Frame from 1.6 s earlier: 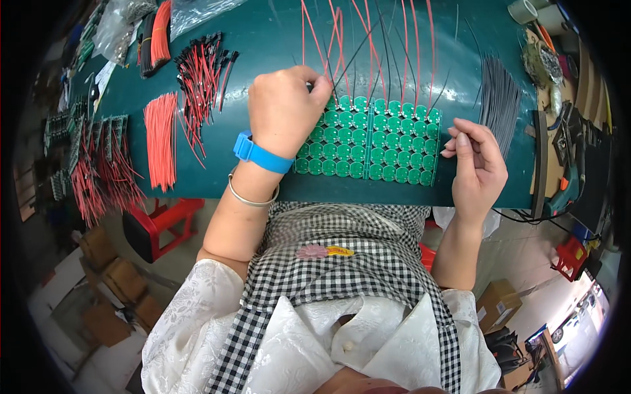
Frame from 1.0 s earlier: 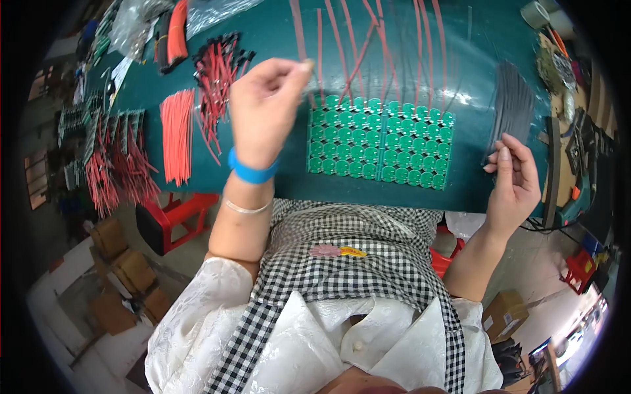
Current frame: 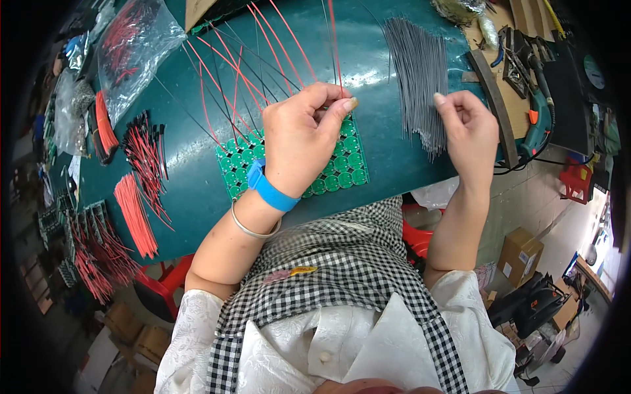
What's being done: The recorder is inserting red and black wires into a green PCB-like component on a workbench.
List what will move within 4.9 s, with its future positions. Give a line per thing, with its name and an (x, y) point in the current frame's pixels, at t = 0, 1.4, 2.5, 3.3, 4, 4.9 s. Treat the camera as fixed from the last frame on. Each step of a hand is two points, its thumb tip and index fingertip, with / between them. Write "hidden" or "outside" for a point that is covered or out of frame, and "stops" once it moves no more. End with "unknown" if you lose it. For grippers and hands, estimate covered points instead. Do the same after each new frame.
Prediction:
thin red wire: (335, 49) (359, 64) (336, 63) (332, 73) (335, 49) (335, 49)
thin black wire: hidden (374, 74) (347, 72) (339, 87) hidden (233, 93)
left hand: (346, 100)/(344, 97) (344, 110)/(340, 104) (339, 111)/(336, 106) (342, 112)/(336, 109) (319, 113)/(308, 86) (175, 147)/(167, 152)
right hand: (437, 98)/(442, 108) (360, 107)/(362, 106) (356, 107)/(356, 103) (401, 109)/(403, 101) (378, 121)/(361, 97) (288, 224)/(227, 199)

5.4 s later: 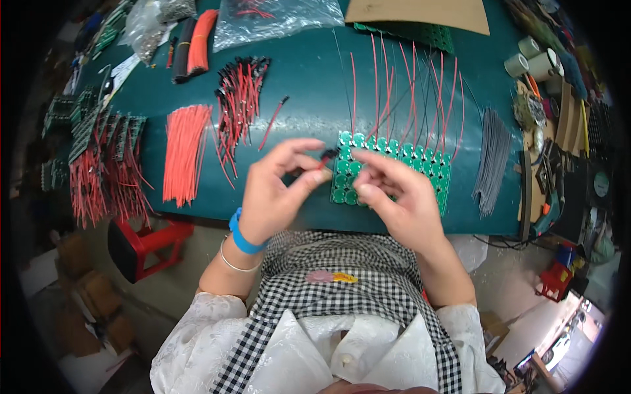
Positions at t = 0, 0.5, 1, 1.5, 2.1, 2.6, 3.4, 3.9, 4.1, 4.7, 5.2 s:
red-black lead with plug: (321, 163) (372, 174) (383, 174) (381, 157) (391, 150) (386, 148) (362, 114) (346, 110) stops
red-black lead with plug: (314, 167) (338, 185) (337, 181) (333, 168) (305, 158) (284, 144) (303, 149) (366, 167) (384, 184) (392, 152) (399, 151)
red-black lead with plug: (272, 121) (272, 121) (272, 121) (272, 121) (272, 121) (272, 121) (272, 121) (272, 121) (272, 121) (299, 130) (275, 102)
left hand: (319, 172)/(319, 155) (351, 196)/(349, 193) (344, 195)/(337, 196) (342, 177)/(343, 183) (313, 169)/(311, 162) (295, 162)/(299, 160) (306, 171)/(313, 168) (343, 195)/(346, 194) (347, 207)/(349, 211) (282, 143)/(274, 142) (259, 127)/(257, 129)
right hand: (357, 186)/(350, 170) (393, 168)/(391, 157) (358, 186)/(357, 177) (369, 169)/(366, 161) (369, 151)/(372, 145) (369, 149)/(369, 145) (353, 141)/(364, 145) (367, 178)/(368, 177) (366, 194)/(367, 186) (379, 154)/(380, 149) (377, 153)/(380, 148)

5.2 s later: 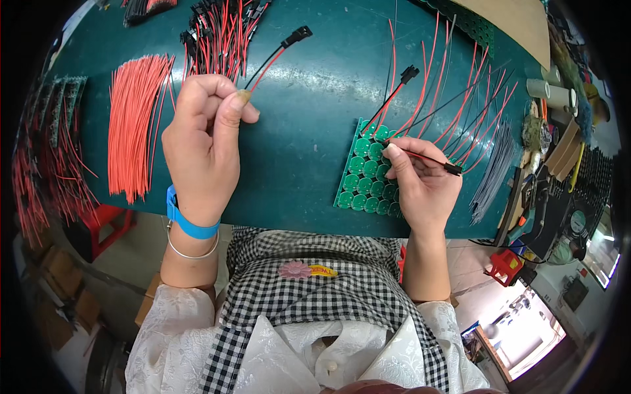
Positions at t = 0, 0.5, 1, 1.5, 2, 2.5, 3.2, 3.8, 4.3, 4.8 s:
red-black lead with plug: (422, 157) (419, 152) (404, 100) (405, 107) stops
red-black lead with plug: (272, 59) (182, 49) (306, 80) (424, 179) (437, 156) (428, 156) (427, 154) (425, 152) (428, 155) (426, 147)
red-black lead with plug: hidden hidden hidden hidden hidden (266, 94) (276, 79) (239, 83) (242, 79) (229, 94)
left hand: (240, 93)/(236, 95) (207, 86)/(217, 73) (278, 140)/(293, 131) (350, 210)/(350, 201) (249, 68)/(227, 76) (254, 104)/(242, 113) (258, 120)/(252, 128) (245, 116)/(255, 128) (260, 122)/(260, 129) (278, 133)/(266, 138)
right hand: (389, 147)/(393, 141) (391, 141)/(393, 140) (379, 129)/(393, 139) (395, 182)/(391, 176) (406, 147)/(406, 146) (397, 145)/(401, 143) (397, 143)/(400, 141) (397, 142)/(398, 138) (399, 145)/(401, 139) (399, 137)/(401, 138)

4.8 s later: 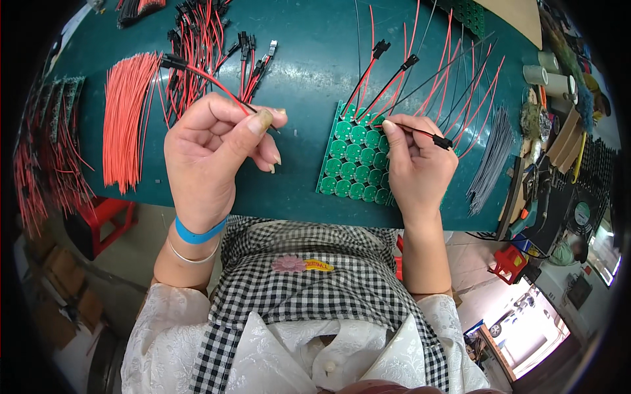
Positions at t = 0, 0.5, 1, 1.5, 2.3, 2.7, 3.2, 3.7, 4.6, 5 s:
red-black lead with plug: (416, 131) (402, 104) (397, 92) stops
red-black lead with plug: (211, 81) (321, 106) (383, 146) (415, 218) (426, 141) (421, 140) (422, 133) (414, 102) stops
red-black lead with plug: hidden hidden hidden hidden (252, 79) (216, 67) (306, 143) (347, 147) (435, 149) (438, 149)
left hand: (258, 116)/(247, 122) (316, 157)/(313, 144) (344, 181)/(353, 175) (345, 208)/(344, 216) (241, 100)/(223, 110) (209, 94)/(208, 103) (300, 156)/(296, 150) (332, 180)/(332, 169) (247, 104)/(229, 97) (243, 103)/(224, 113)
right hand: (388, 123)/(391, 124) (376, 121)/(391, 132) (366, 165)/(369, 152) (372, 211)/(371, 206) (397, 135)/(402, 138) (395, 133)/(401, 137) (390, 131)/(401, 140) (380, 135)/(395, 138) (410, 141)/(414, 137) (411, 141)/(416, 137)

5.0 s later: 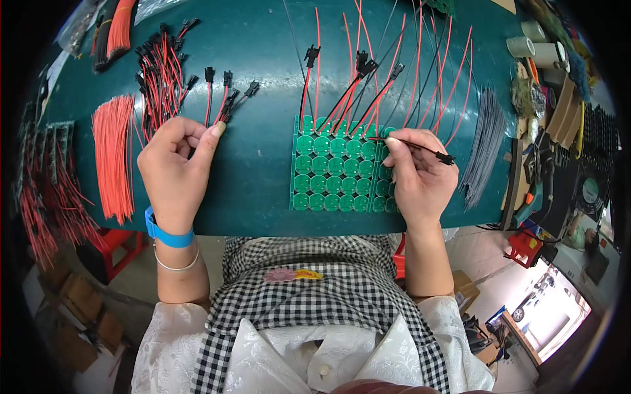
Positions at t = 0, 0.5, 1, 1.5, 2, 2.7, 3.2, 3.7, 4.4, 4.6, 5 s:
red-black lead with plug: (414, 146) (414, 147) (402, 119) (383, 101) stops
red-black lead with plug: (222, 106) (186, 97) (231, 97) (387, 181) (429, 149) (429, 147) (427, 145) (422, 145) (423, 140) (420, 138) (416, 135)
red-black lead with plug: hidden hidden hidden (218, 131) (218, 131) (227, 118) (229, 128) (181, 109) (188, 121) (232, 125) (282, 142)
left hand: (215, 128)/(199, 140) (186, 134)/(193, 138) (221, 153)/(243, 142) (337, 201)/(348, 193) (293, 178)/(291, 176) (218, 131)/(203, 133) (214, 135)/(213, 136) (191, 136)/(192, 126) (218, 146)/(218, 140) (250, 159)/(244, 152) (292, 182)/(285, 172)
right hand: (388, 140)/(392, 135) (386, 138)/(390, 135) (373, 129)/(386, 140) (352, 198)/(354, 176) (404, 146)/(404, 140) (407, 139)/(408, 139) (405, 136)/(407, 137) (398, 135)/(407, 137) (401, 133)/(407, 135) (398, 132)/(407, 138) (398, 132)/(409, 144)

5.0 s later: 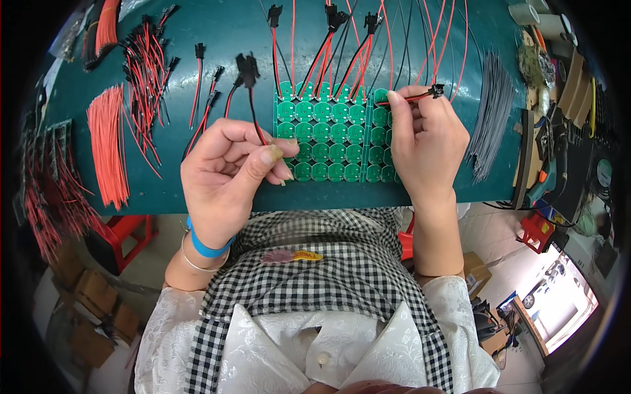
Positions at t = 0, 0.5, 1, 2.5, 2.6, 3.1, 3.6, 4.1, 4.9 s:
red-black lead with plug: (412, 98) (418, 102) (395, 54) (393, 62) stops
red-black lead with plug: (252, 106) (266, 111) (317, 112) (439, 117) (437, 116) (416, 65) (417, 70) stops
red-black lead with plug: (202, 123) (202, 123) (202, 123) (181, 114) (197, 115) (265, 113) (388, 159) (452, 119) (453, 114)
red-black lead with plug: (229, 104) (229, 104) (229, 104) (229, 104) (229, 104) (229, 104) (229, 104) (229, 104) (214, 110)
left hand: (272, 150)/(264, 141) (276, 152)/(272, 143) (305, 164)/(298, 155) (185, 123)/(181, 121) (202, 124)/(197, 119) (264, 147)/(269, 139) (343, 190)/(344, 183) (224, 107)/(208, 99) (217, 120)/(218, 114)
right hand: (391, 95)/(405, 108) (393, 95)/(403, 107) (375, 84)/(400, 96) (411, 110)/(413, 104) (411, 109)/(412, 103) (389, 94)/(408, 102) (383, 164)/(383, 161) (423, 112)/(422, 111) (420, 107)/(423, 107)

